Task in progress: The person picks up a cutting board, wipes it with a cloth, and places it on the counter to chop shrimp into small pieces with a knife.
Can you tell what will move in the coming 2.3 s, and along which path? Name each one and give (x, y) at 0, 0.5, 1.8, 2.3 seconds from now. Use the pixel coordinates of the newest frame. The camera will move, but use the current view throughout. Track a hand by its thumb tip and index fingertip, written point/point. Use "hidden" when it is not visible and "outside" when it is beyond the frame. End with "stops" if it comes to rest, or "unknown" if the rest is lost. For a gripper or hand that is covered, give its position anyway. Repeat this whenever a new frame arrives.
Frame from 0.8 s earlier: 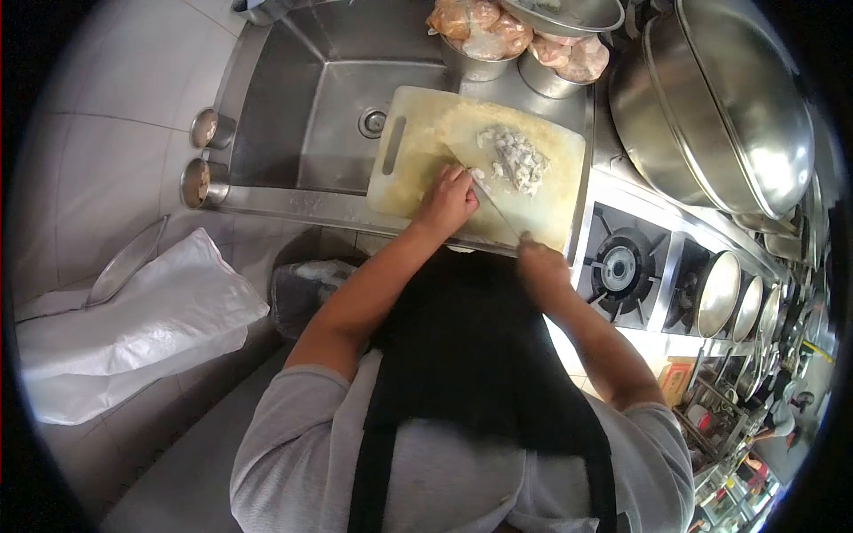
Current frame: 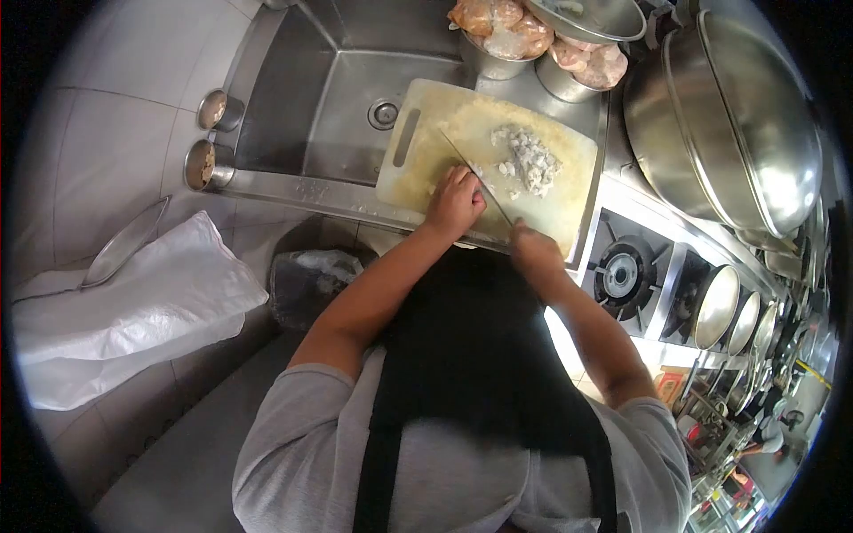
kitchen knife: (485, 188) (504, 182) (491, 207) (495, 187)
right hand: (524, 240)/(525, 233) (533, 226)/(541, 227) (530, 248)/(537, 245) (528, 227)/(538, 227)

